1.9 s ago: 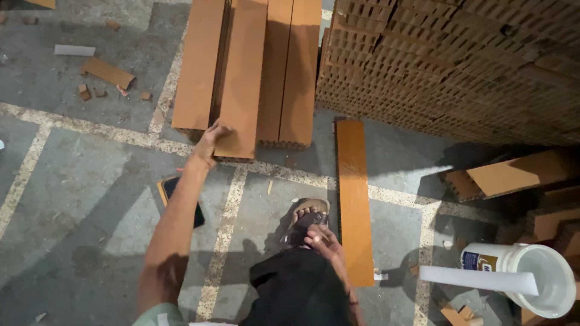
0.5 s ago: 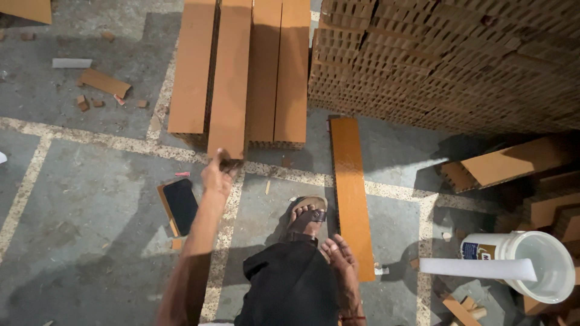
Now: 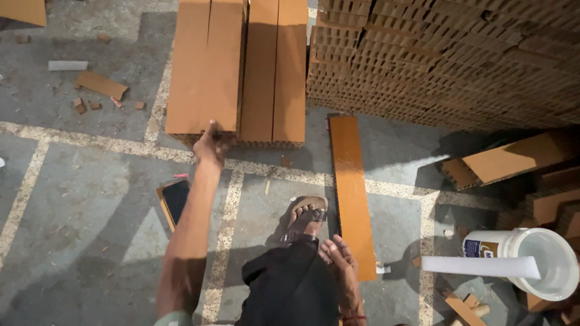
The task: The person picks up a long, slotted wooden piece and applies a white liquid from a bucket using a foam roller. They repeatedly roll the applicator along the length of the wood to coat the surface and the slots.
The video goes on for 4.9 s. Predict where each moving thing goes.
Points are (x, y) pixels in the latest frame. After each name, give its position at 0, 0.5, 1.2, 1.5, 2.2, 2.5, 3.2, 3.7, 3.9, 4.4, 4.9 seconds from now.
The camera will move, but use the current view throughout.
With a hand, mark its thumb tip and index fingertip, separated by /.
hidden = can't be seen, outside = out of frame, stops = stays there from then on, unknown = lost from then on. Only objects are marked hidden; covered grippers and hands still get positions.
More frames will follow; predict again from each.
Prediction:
thick brown honeycomb cardboard block: (222, 62) (221, 60) (184, 111) stops
glossy orange honeycomb cardboard strip: (353, 196) (353, 196) (353, 196) (353, 196) (353, 196) (353, 196) (353, 196) (353, 196) (353, 196) (343, 199) (417, 223)
tan honeycomb cardboard strip: (517, 157) (517, 157) (517, 157) (517, 157) (517, 157) (524, 156) (407, 195) (386, 185) (358, 188) (359, 189) (453, 240)
left hand: (212, 122)/(217, 126) (213, 125)/(215, 129) (214, 141)/(207, 148) (253, 176)/(254, 181) (343, 216)/(347, 217) (353, 237)/(358, 236) (397, 213)/(402, 207) (362, 271)/(366, 281) (351, 281)/(351, 292) (356, 268)/(355, 281) (485, 289)/(485, 196)
right hand: (334, 247)/(334, 237) (334, 249)/(334, 238) (334, 249)/(337, 239) (347, 255)/(372, 242) (501, 193)/(513, 203) (514, 174)/(512, 182) (419, 267)/(413, 239) (384, 225)/(409, 200) (356, 212)/(377, 194) (355, 211)/(376, 196) (490, 297)/(483, 255)

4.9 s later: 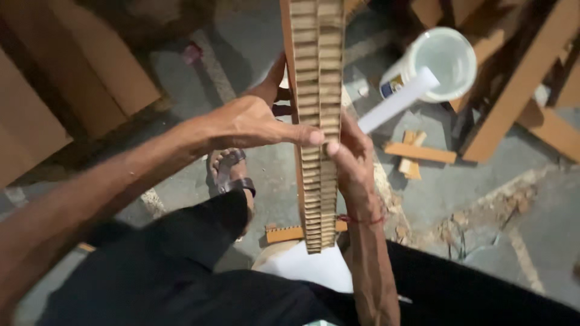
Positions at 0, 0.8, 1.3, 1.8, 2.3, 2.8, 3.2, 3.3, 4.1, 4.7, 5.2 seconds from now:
glossy orange honeycomb cardboard strip: (305, 100) (304, 150) (302, 150) (303, 151) (349, 147) (353, 125) (334, 128) (344, 129) (361, 98) (366, 102) (330, 96)
tan honeycomb cardboard strip: (330, 100) (336, 161) (333, 161) (332, 161) (378, 161) (385, 138) (361, 142) (372, 141) (392, 110) (396, 112) (366, 94)
left hand: (312, 143)/(294, 39) (342, 162)/(341, 146) (331, 154)/(325, 143) (346, 156)/(336, 139) (346, 232)/(344, 142) (340, 236)/(341, 146) (415, 163)/(406, 44) (439, 142)/(430, 29) (465, 140)/(446, 36) (458, 128)/(463, 50) unknown
right hand: (329, 145)/(325, 105) (345, 223)/(360, 159) (340, 222)/(355, 162) (334, 226)/(350, 161) (379, 207)/(397, 146) (360, 207)/(376, 154) (343, 201)/(378, 145) (343, 197)/(375, 145) (343, 187)/(396, 141) (336, 182)/(386, 141) (401, 178)/(397, 160)

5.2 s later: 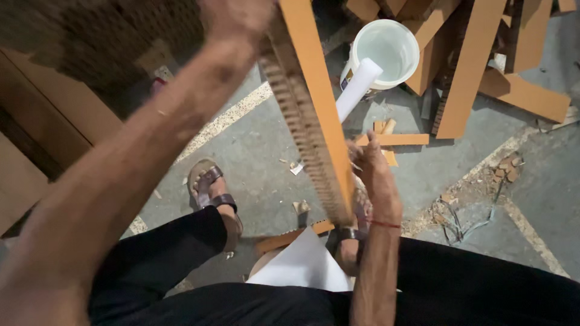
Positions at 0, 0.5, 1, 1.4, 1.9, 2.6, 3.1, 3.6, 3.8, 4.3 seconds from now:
glossy orange honeycomb cardboard strip: (302, 91) (286, 94) (280, 89) (283, 93) (277, 93) (288, 96) (286, 96) (286, 99) (288, 95) (312, 73)
tan honeycomb cardboard strip: (325, 80) (309, 73) (304, 68) (308, 72) (297, 70) (310, 75) (308, 74) (308, 78) (310, 73) (340, 58)
right hand: (364, 149)/(364, 134) (409, 156)/(382, 147) (401, 153)/(380, 146) (400, 154)/(381, 148) (393, 156)/(376, 148) (395, 158)/(376, 146) (393, 158)/(376, 142) (390, 156)/(375, 141) (388, 158)/(373, 145) (373, 160)/(360, 148)

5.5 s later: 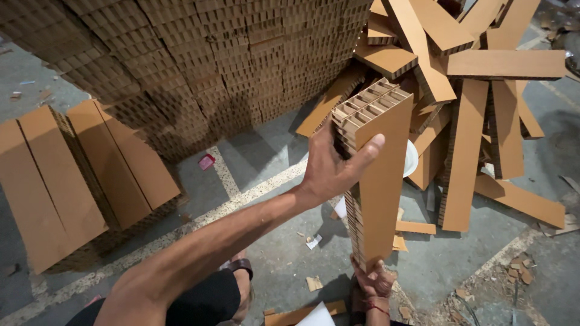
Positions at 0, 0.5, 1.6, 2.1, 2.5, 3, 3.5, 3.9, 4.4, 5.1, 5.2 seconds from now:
glossy orange honeycomb cardboard strip: (351, 197) (351, 198) (345, 186) (199, 194) (121, 209) (121, 215) (105, 193) (93, 190) (92, 189) (100, 184) (99, 183)
tan honeycomb cardboard strip: (381, 181) (382, 181) (372, 172) (214, 170) (140, 188) (137, 196) (96, 185) (86, 183) (84, 183) (92, 179) (91, 178)
left hand: (377, 141)/(371, 117) (379, 140)/(373, 115) (360, 114)/(348, 91) (131, 146)/(114, 122) (143, 198)/(121, 192) (138, 207)/(122, 202) (129, 236)/(133, 227) (111, 235)/(119, 225) (109, 232)/(122, 226) (132, 235)/(133, 240) (129, 233)/(130, 237)
right hand: (382, 259)/(371, 243) (382, 259)/(371, 244) (386, 257)/(375, 243) (321, 240)/(312, 230) (221, 225)/(213, 223) (210, 233)/(207, 234) (182, 251)/(187, 234) (236, 265)/(240, 246) (242, 271)/(248, 252) (254, 270)/(255, 255) (255, 269)/(255, 255)

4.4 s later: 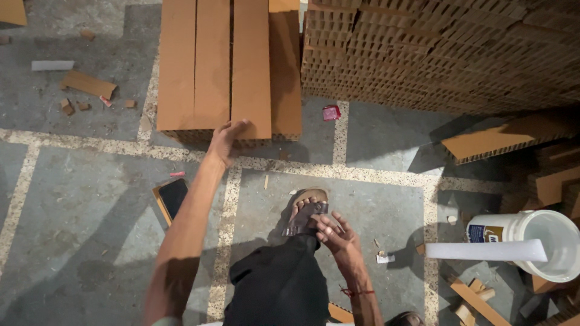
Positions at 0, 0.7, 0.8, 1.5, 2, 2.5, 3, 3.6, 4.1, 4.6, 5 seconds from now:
tan honeycomb cardboard strip: (251, 62) (246, 59) (246, 58) (249, 57) (260, 73) stops
long tan honeycomb cardboard strip: outside outside outside outside outside outside outside outside (515, 203) (553, 209) (561, 199)
white foam applicator strip: (485, 251) (485, 251) (485, 251) (485, 251) (485, 251) (485, 251) (485, 251) (485, 251) (485, 251) (538, 280) outside
left hand: (244, 121)/(249, 120) (243, 130)/(240, 135) (242, 127)/(239, 131) (242, 114)/(240, 115) (238, 117)/(236, 113) (328, 156)/(322, 141) (386, 166)/(385, 144) (433, 210)/(444, 177) (396, 166)/(404, 132) (369, 162)/(378, 157) (395, 163)/(412, 152)
right hand: (327, 230)/(333, 214) (332, 234)/(334, 220) (333, 234)/(335, 220) (333, 233)/(334, 219) (334, 239)/(336, 224) (406, 266)/(405, 263) (540, 316)/outside (556, 316)/(572, 323) (424, 266)/(443, 246) (476, 284)/(512, 275) outside

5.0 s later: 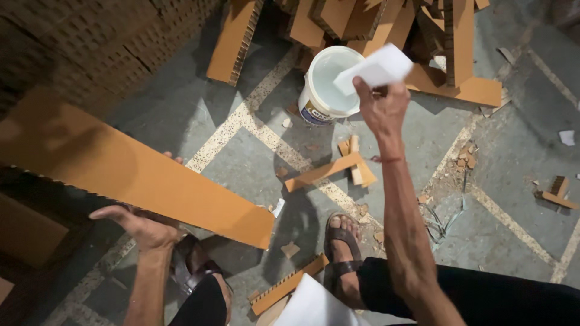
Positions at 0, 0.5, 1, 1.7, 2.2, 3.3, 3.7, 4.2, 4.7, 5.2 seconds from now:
long tan honeycomb cardboard strip: (131, 174) (134, 171) (137, 164) (218, 163) (238, 185) (243, 186) (242, 188) (244, 186) (235, 182) (216, 154)
white foam applicator strip: (373, 71) (394, 43) (412, 59) (358, 117) (358, 138) (382, 147) (379, 143) (360, 176) (356, 210) (326, 239)
left hand: (86, 218)/(132, 152) (74, 217)/(129, 147) (114, 206)/(133, 154) (184, 181)/(228, 170) (208, 193)/(241, 190) (212, 202)/(247, 188) (213, 205)/(247, 191) (214, 200)/(249, 195) (206, 194)/(246, 191) (170, 181)/(223, 179)
right hand: (354, 80)/(367, 73) (370, 60)/(375, 53) (400, 64)/(393, 72) (322, 134)/(329, 113) (284, 140)/(313, 115) (317, 145)/(370, 117) (319, 147)/(348, 122) (296, 180)/(307, 147) (317, 235)/(292, 185) (303, 270)/(270, 223)

